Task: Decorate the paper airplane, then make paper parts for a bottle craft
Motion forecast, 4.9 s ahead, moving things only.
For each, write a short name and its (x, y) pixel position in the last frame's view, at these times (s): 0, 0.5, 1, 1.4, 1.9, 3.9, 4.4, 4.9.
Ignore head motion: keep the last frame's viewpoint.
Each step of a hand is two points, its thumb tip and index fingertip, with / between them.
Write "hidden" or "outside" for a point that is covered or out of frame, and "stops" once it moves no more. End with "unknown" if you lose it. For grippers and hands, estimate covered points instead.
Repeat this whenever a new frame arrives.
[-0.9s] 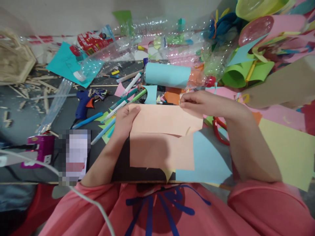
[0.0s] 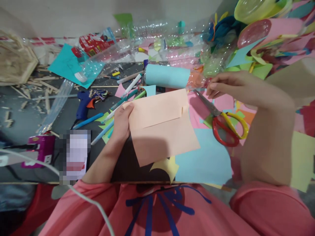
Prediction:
large peach paper sheet: (162, 127) (175, 121) (189, 122) (187, 125) (173, 87) (171, 79) (158, 77) (157, 80)
red and yellow handled scissors: (220, 117) (220, 117) (220, 117) (220, 117) (220, 117) (228, 119) (233, 143) (193, 150)
left hand: (135, 101)/(132, 107) (141, 108)/(134, 97) (164, 132)/(156, 103) (148, 118)/(149, 101) (136, 108)/(139, 106) (137, 111)/(147, 107) (133, 109)/(141, 104) (132, 109)/(140, 105)
right hand: (206, 88)/(208, 96) (195, 94)/(189, 94) (194, 92)/(192, 88) (190, 96)/(184, 87) (209, 77)/(211, 51) (224, 119)/(219, 115) (255, 138)/(219, 142) (201, 152)/(196, 163)

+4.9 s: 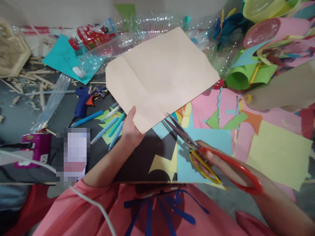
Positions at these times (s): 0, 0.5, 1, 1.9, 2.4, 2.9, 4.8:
large peach paper sheet: (161, 77) (166, 78) (166, 79) (171, 84) (171, 85) (172, 88) (176, 96)
red and yellow handled scissors: (202, 152) (192, 144) (190, 144) (195, 150) (196, 154) (192, 151) (190, 147)
left hand: (133, 107)/(141, 103) (135, 107)/(142, 102) (136, 108)/(142, 102) (136, 109)/(144, 103) (140, 110)/(148, 107) (141, 111)/(148, 106) (146, 117)/(155, 112)
right hand: (206, 153)/(199, 163) (194, 142)/(186, 156) (192, 143)/(184, 155) (192, 150)/(189, 157) (203, 155)/(190, 163) (193, 152)/(186, 160) (199, 154)/(182, 155)

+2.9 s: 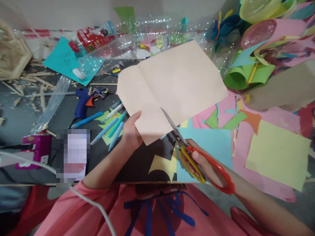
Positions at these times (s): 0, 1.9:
large peach paper sheet: (171, 88) (175, 96)
left hand: (140, 112)/(147, 107) (146, 117)/(155, 112)

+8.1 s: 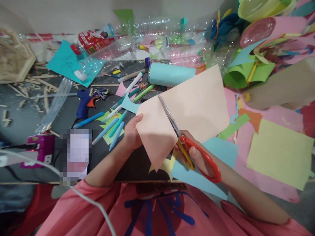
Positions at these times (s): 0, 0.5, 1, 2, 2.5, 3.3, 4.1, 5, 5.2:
large peach paper sheet: hidden hidden (193, 108) (210, 93) stops
red and yellow handled scissors: (185, 141) (182, 139) (181, 139) (208, 119) stops
small peach paper piece: hidden hidden (154, 131) (153, 130) (153, 130) (157, 125) (163, 128) stops
right hand: (189, 149)/(175, 145) (182, 149)/(171, 138) (180, 144)/(171, 138) (211, 124)/(204, 116) (168, 133)/(153, 129) (160, 140)/(161, 146) (166, 123)/(178, 129) (171, 118)/(172, 121) (171, 117)/(173, 121)

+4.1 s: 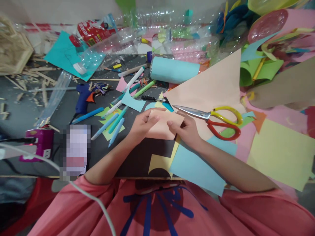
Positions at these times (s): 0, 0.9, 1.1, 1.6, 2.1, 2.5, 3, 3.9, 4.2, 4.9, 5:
small peach paper piece: (163, 125) (163, 125) (164, 124) (164, 125) (163, 124) (163, 124) (162, 136) (164, 129) (163, 130) (163, 121) (162, 121)
left hand: (163, 115)/(164, 113) (162, 115)/(159, 113) (161, 116)/(159, 110) (160, 114)/(158, 113) (159, 114)/(157, 107) (158, 113)/(155, 111) (161, 120)/(161, 120) (159, 118)/(162, 115) (159, 119)/(162, 117) (157, 114)/(154, 108) (157, 114)/(154, 108)
right hand: (167, 120)/(179, 127) (172, 114)/(173, 118) (172, 114)/(174, 118) (171, 113)/(173, 118) (171, 113)/(173, 117) (170, 114)/(173, 118) (166, 124)/(172, 128) (168, 121)/(179, 126) (169, 117)/(178, 125) (174, 111)/(181, 119) (174, 111)/(180, 119)

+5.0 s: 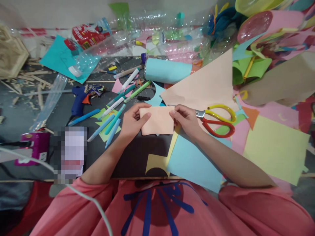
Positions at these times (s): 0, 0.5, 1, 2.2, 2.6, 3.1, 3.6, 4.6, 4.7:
small peach paper piece: (157, 121) (157, 121) (158, 120) (161, 118) (163, 113) (164, 114) (166, 115) (169, 113) (170, 113)
left hand: (152, 114)/(149, 109) (151, 115)/(150, 109) (151, 114)/(149, 109) (152, 112)/(145, 113) (149, 111)/(149, 111) (149, 113)/(152, 111) (151, 116)/(153, 107) (156, 126)/(157, 100) (156, 127)/(157, 100)
right hand: (169, 111)/(175, 118) (170, 109)/(172, 114) (167, 113)/(170, 118) (170, 108)/(162, 110) (173, 104)/(167, 109) (174, 104)/(167, 108) (175, 103)/(169, 106) (178, 101)/(173, 104) (179, 101)/(174, 104)

